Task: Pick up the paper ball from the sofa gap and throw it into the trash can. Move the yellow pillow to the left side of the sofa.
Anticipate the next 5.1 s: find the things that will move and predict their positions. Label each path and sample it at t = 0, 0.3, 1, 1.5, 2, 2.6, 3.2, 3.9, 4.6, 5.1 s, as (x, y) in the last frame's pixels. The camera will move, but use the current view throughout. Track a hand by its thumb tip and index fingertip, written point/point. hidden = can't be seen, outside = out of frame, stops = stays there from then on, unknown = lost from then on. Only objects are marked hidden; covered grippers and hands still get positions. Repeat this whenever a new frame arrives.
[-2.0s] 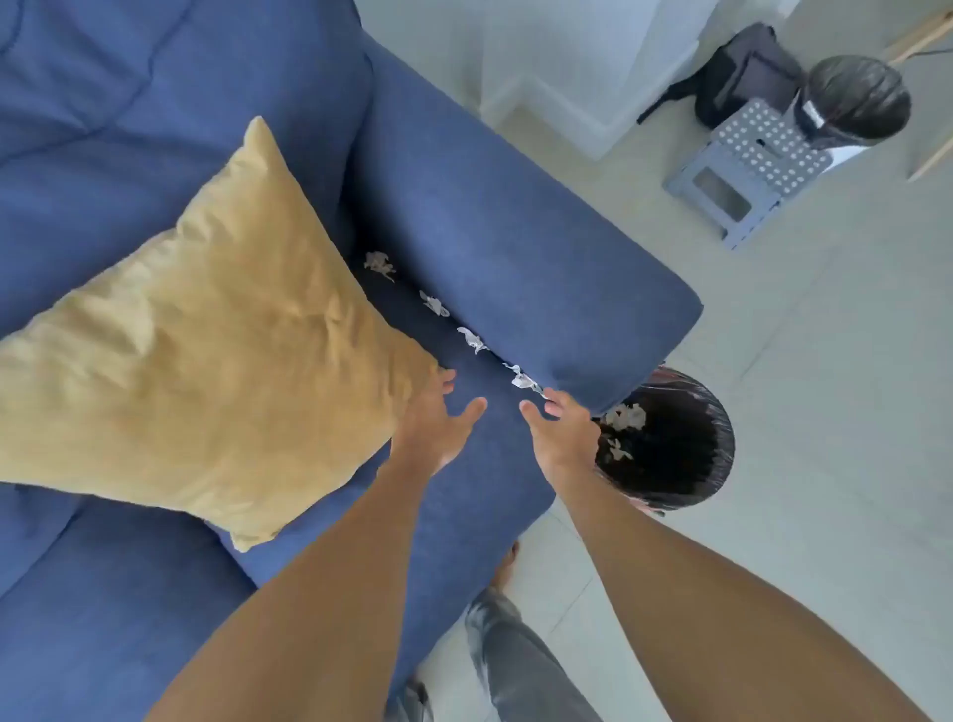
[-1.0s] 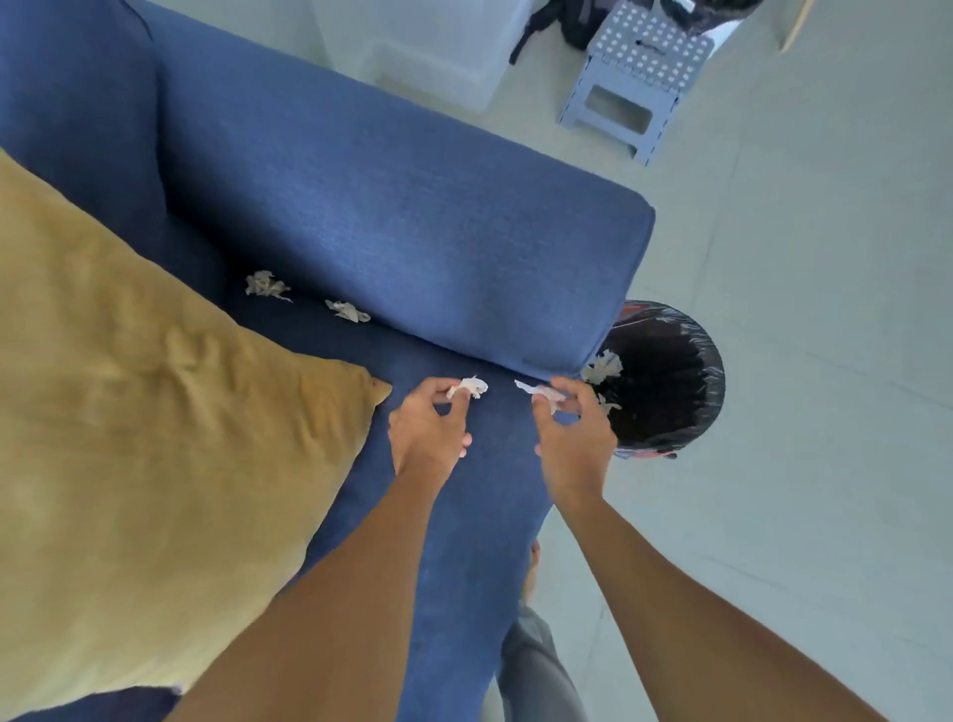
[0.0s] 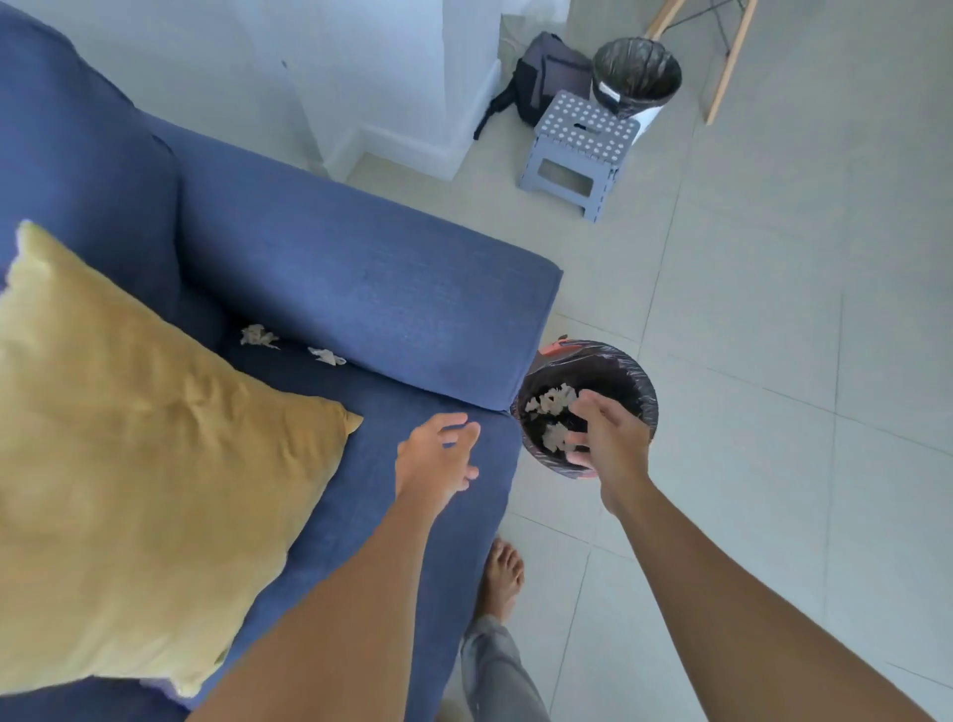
crumpled white paper ball: (326, 356) (326, 356) (326, 356) (311, 363) (465, 409) (614, 398) hidden hidden hidden hidden
crumpled white paper ball: (259, 336) (259, 336) (259, 336) (260, 339) (403, 380) (582, 394) hidden hidden hidden hidden
yellow pillow: (134, 476) (134, 476) (134, 476) (134, 476) (134, 476) (134, 476) (134, 476) (134, 476) (199, 454) (145, 600)
left hand: (471, 424)/(468, 415) (344, 376)/(323, 365) (262, 339)/(224, 339) (256, 346)/(253, 347) (405, 383)/(407, 391) (585, 396)/(564, 386) (515, 413)/(509, 411) outside outside outside
right hand: (579, 404)/(576, 395) (412, 393)/(412, 384) (313, 362)/(320, 347) (326, 364)/(320, 359) (468, 416)/(475, 415) (628, 395)/(639, 397) (599, 375)/(590, 380) (156, 420)/(211, 401) (85, 391)/(149, 378) outside

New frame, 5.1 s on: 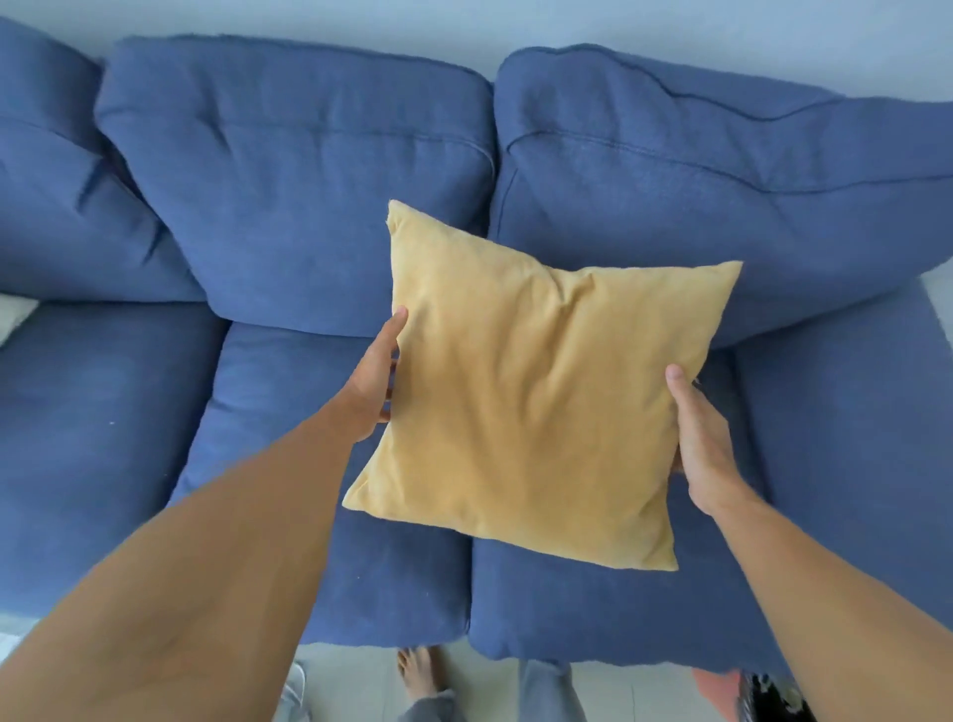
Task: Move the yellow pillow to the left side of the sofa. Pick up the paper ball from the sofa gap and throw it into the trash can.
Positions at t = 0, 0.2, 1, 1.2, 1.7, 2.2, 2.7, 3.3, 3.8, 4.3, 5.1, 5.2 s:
yellow pillow: (536, 395) (420, 425) (312, 431) stops
crumpled white paper ball: (682, 359) (682, 359) (682, 359) (682, 359) (682, 359) (677, 360) (696, 388) outside outside hidden hidden hidden
crumpled white paper ball: hidden (604, 349) (604, 349) (604, 349) (604, 349) (597, 351) (627, 370) (916, 644) outside hidden hidden hidden
left hand: (406, 303)/(417, 342) (284, 340)/(292, 373) (365, 356)/(343, 343) (526, 372)/(502, 350) (627, 369)/(600, 355) (612, 346)/(590, 358) (631, 363)/(623, 366) (934, 655)/(900, 631) outside/(907, 719) outside/(880, 691) (531, 373)/(505, 356) (526, 364)/(497, 348)
right hand: (674, 363)/(653, 380) (517, 385)/(515, 403) (495, 403)/(511, 397) (607, 396)/(619, 386) (707, 393)/(721, 382) (678, 363)/(683, 353) (705, 398)/(701, 397) outside outside outside (571, 385)/(587, 371) (560, 371)/(579, 357)

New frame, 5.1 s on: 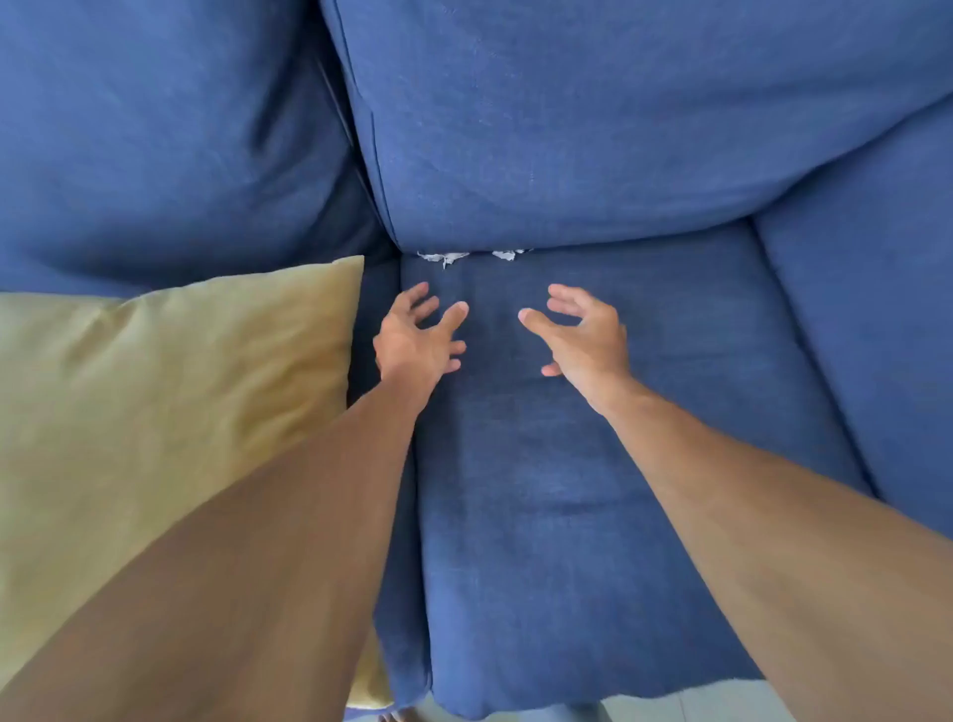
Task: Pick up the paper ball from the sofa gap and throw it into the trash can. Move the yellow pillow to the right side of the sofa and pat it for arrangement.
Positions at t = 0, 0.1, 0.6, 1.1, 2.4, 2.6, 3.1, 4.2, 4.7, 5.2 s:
yellow pillow: (156, 432) (156, 432) (156, 432) (156, 432) (156, 432) (156, 432) (156, 432) (156, 432) (210, 475) (341, 363)
crumpled white paper ball: (508, 255) (508, 255) (518, 250) (569, 289) outside hidden hidden hidden hidden hidden
crumpled white paper ball: (444, 258) (444, 258) (441, 261) (496, 294) outside hidden hidden hidden hidden hidden
left hand: (462, 300)/(424, 284) (460, 290)/(417, 276) (453, 250)/(447, 280) (514, 290)/(496, 305) outside outside outside/(909, 661) outside outside outside/(41, 293)
right hand: (525, 306)/(549, 282) (510, 291)/(538, 267) (508, 246)/(509, 251) (565, 291)/(565, 294) outside outside outside (232, 412)/(301, 429) (214, 389)/(277, 408) (412, 284)/(468, 281)

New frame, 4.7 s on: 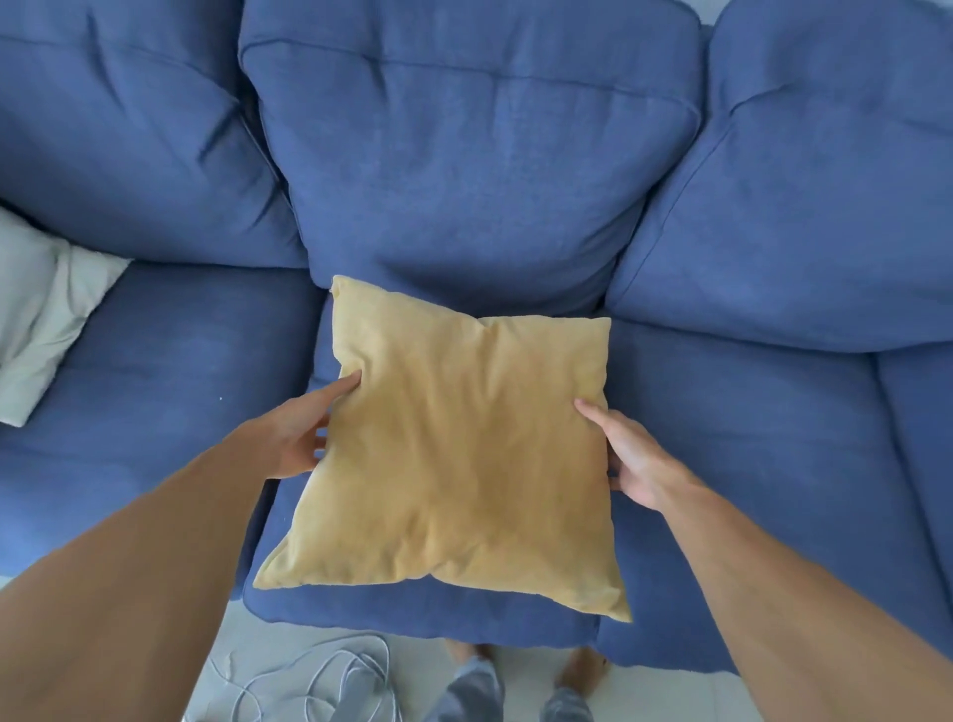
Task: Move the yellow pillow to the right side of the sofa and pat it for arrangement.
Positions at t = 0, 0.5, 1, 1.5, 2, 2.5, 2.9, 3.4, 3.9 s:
yellow pillow: (465, 447) (620, 398) (838, 367) (776, 360) (793, 355) (769, 337) stops
left hand: (367, 381)/(368, 410) (561, 333)/(541, 335) (889, 370)/(805, 339) (772, 393)/(762, 368) (804, 386)/(768, 360) (799, 392)/(774, 400) outside outside outside
right hand: (571, 403)/(575, 419) (813, 399)/(797, 390) outside outside outside outside outside outside outside

